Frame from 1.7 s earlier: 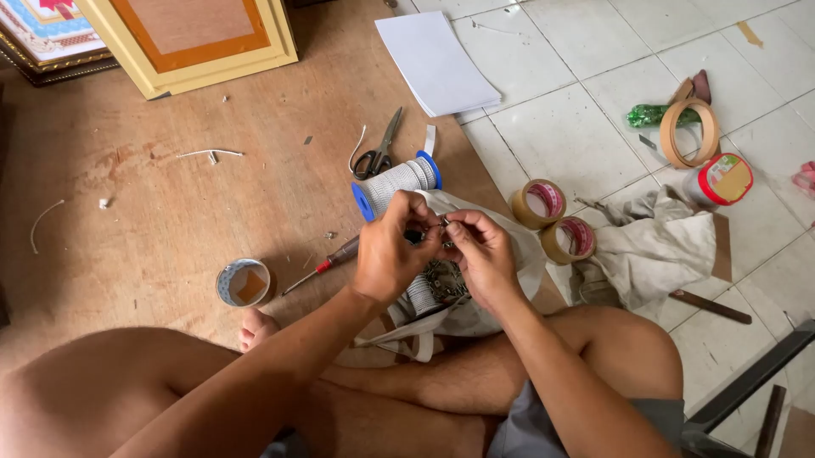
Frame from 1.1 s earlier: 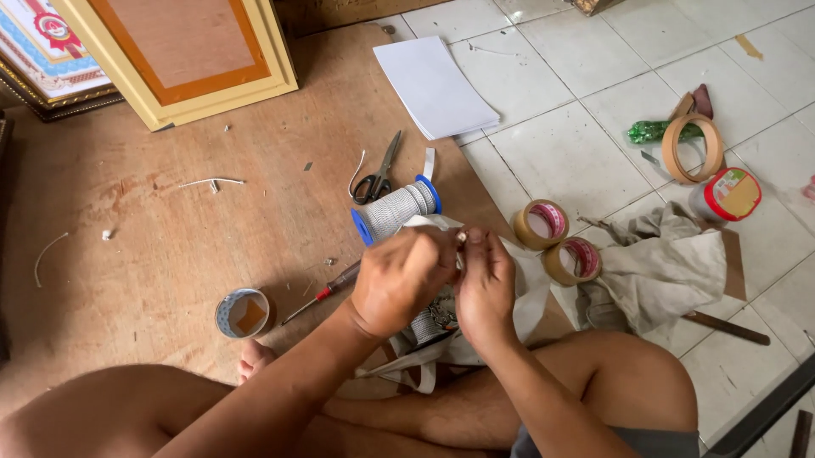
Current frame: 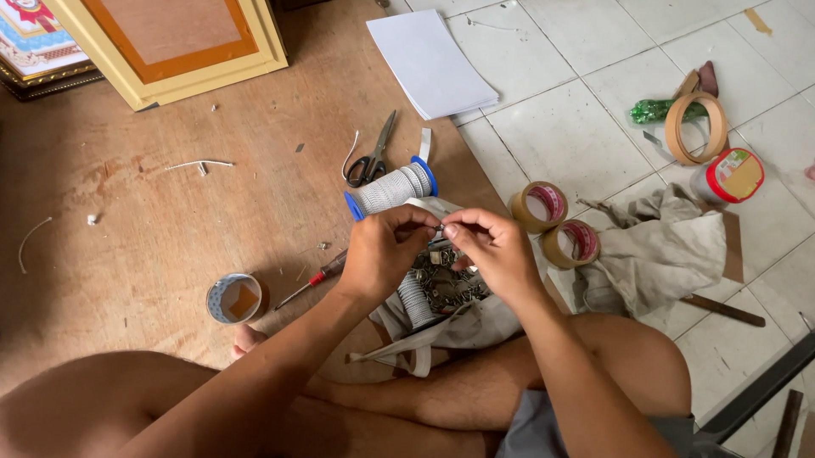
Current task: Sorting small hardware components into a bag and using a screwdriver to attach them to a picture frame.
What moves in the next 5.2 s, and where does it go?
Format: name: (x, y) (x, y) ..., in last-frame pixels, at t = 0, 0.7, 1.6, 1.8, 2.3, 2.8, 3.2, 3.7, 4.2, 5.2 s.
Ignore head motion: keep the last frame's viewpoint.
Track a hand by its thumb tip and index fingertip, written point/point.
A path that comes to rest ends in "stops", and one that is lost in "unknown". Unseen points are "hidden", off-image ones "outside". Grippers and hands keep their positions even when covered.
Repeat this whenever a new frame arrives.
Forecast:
left hand: (430, 233)/(436, 224) (438, 231)/(438, 217) (442, 246)/(433, 220) (439, 243)/(432, 215) (434, 243)/(435, 228) (442, 240)/(442, 226) (445, 239)/(441, 225) (440, 235)/(440, 220) (443, 235)/(444, 223) (437, 248)/(435, 242)

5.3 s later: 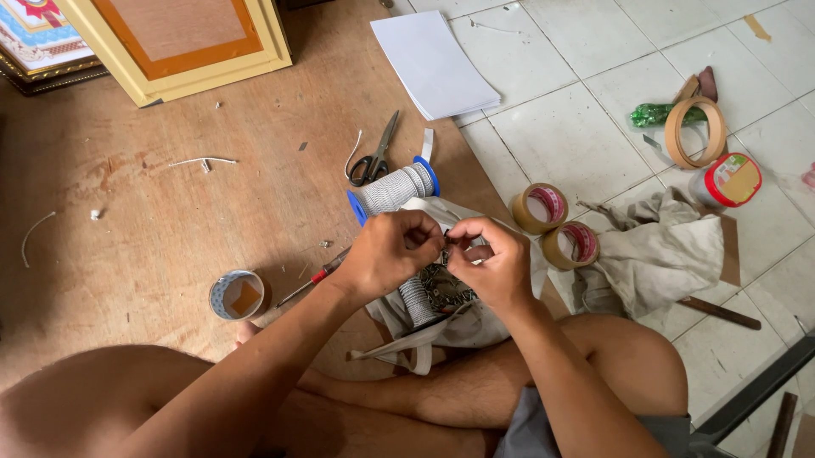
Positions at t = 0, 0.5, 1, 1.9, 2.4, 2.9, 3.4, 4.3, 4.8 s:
left hand: (442, 246)/(439, 243) (440, 245)/(435, 242) (433, 231)/(432, 226) (434, 237)/(433, 232) (433, 241)/(436, 235) (448, 246)/(445, 232) (434, 236)/(435, 233) (435, 232)/(435, 227) (434, 235)/(431, 233)
right hand: (447, 244)/(455, 231) (453, 240)/(456, 233) (463, 236)/(464, 216) (471, 232)/(472, 226) (451, 248)/(446, 245) (454, 234)/(456, 231) (452, 237)/(448, 233) (454, 232)/(456, 220) (448, 239)/(451, 226)

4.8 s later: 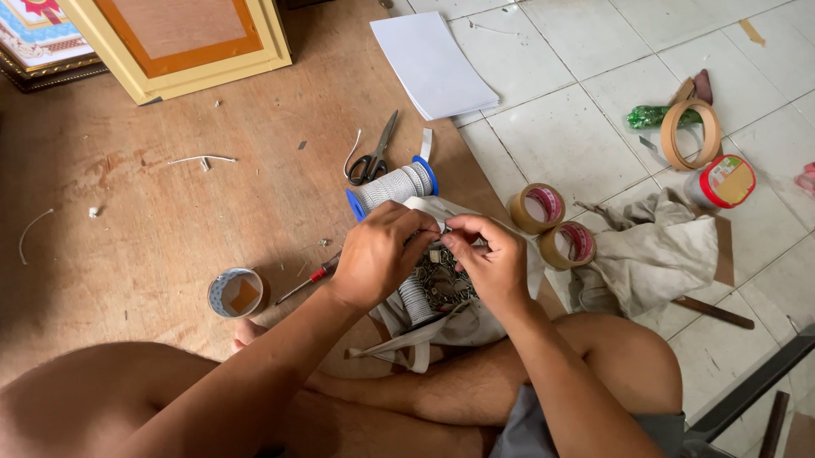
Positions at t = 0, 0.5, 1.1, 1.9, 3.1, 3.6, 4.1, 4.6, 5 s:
small metal hanger clip: (443, 232) (448, 236) (452, 247) (445, 240) (441, 250) (451, 240) (452, 231) (448, 235) (437, 236)
left hand: (433, 234)/(431, 231) (442, 241)/(442, 241) (447, 248)/(443, 246) (436, 243)/(440, 246) (436, 256)/(438, 252) (450, 245)/(446, 239) (449, 243)/(445, 230) (438, 238)/(438, 239) (428, 245)/(425, 240)
right hand: (447, 238)/(450, 224) (450, 242)/(451, 229) (450, 255)/(464, 246) (448, 241)/(450, 235) (445, 257)/(442, 244) (458, 240)/(451, 237) (458, 231)/(458, 233) (454, 240)/(461, 237) (452, 234)/(444, 220)

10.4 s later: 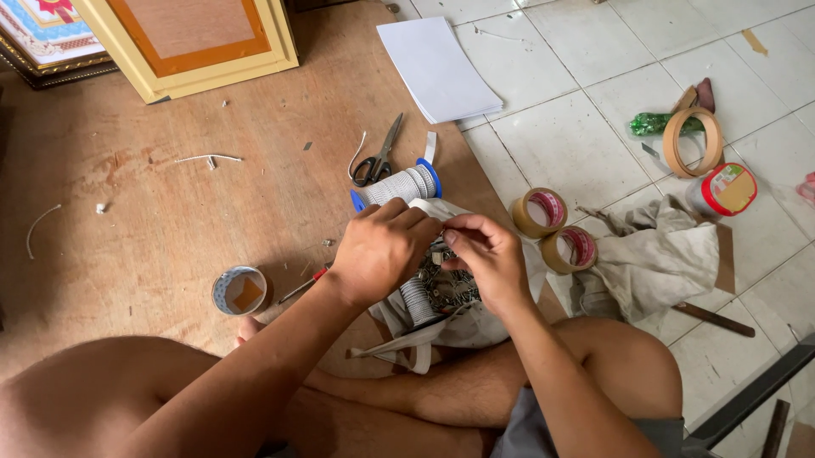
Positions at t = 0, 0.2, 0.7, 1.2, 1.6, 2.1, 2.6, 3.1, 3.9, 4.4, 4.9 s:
small metal hanger clip: (442, 229) (441, 228) (445, 231) (442, 238) (447, 235) (429, 240) (426, 250) (422, 250) (426, 250) (427, 253) (429, 256)
left hand: (430, 230)/(420, 241) (430, 229)/(421, 239) (433, 233)/(426, 235) (436, 236)/(425, 249) (441, 243)/(442, 234) (424, 247)/(424, 231) (420, 259)/(423, 247) (415, 257)/(418, 245) (418, 258)/(419, 247) (420, 261)/(421, 250) (419, 264)/(425, 253)
right hand: (448, 236)/(447, 224) (444, 236)/(446, 227) (458, 235)/(454, 225) (457, 236)/(444, 234) (449, 236)/(451, 229) (435, 245)/(437, 238) (450, 276)/(444, 271) (444, 264)/(437, 259) (447, 270)/(441, 260) (448, 280)/(440, 273) (428, 291)/(431, 276)

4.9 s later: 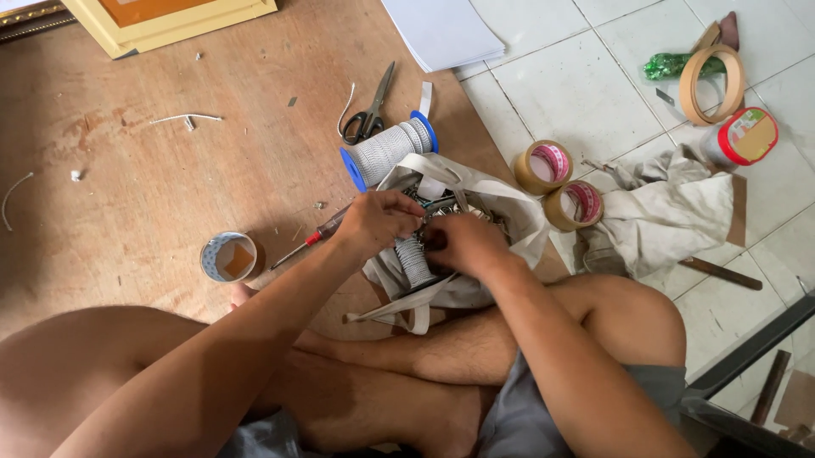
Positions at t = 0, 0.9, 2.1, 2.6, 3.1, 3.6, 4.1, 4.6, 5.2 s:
small metal hardware piece: hidden hidden hidden (433, 209) (432, 204) (431, 207) (436, 206) (443, 196) (436, 204)
right hand: (424, 255)/(428, 239) (434, 244)/(429, 237) (455, 229)/(447, 213) (435, 214)/(435, 201) (436, 203)/(433, 198) (433, 207)/(430, 207) (441, 207)/(437, 211) stops

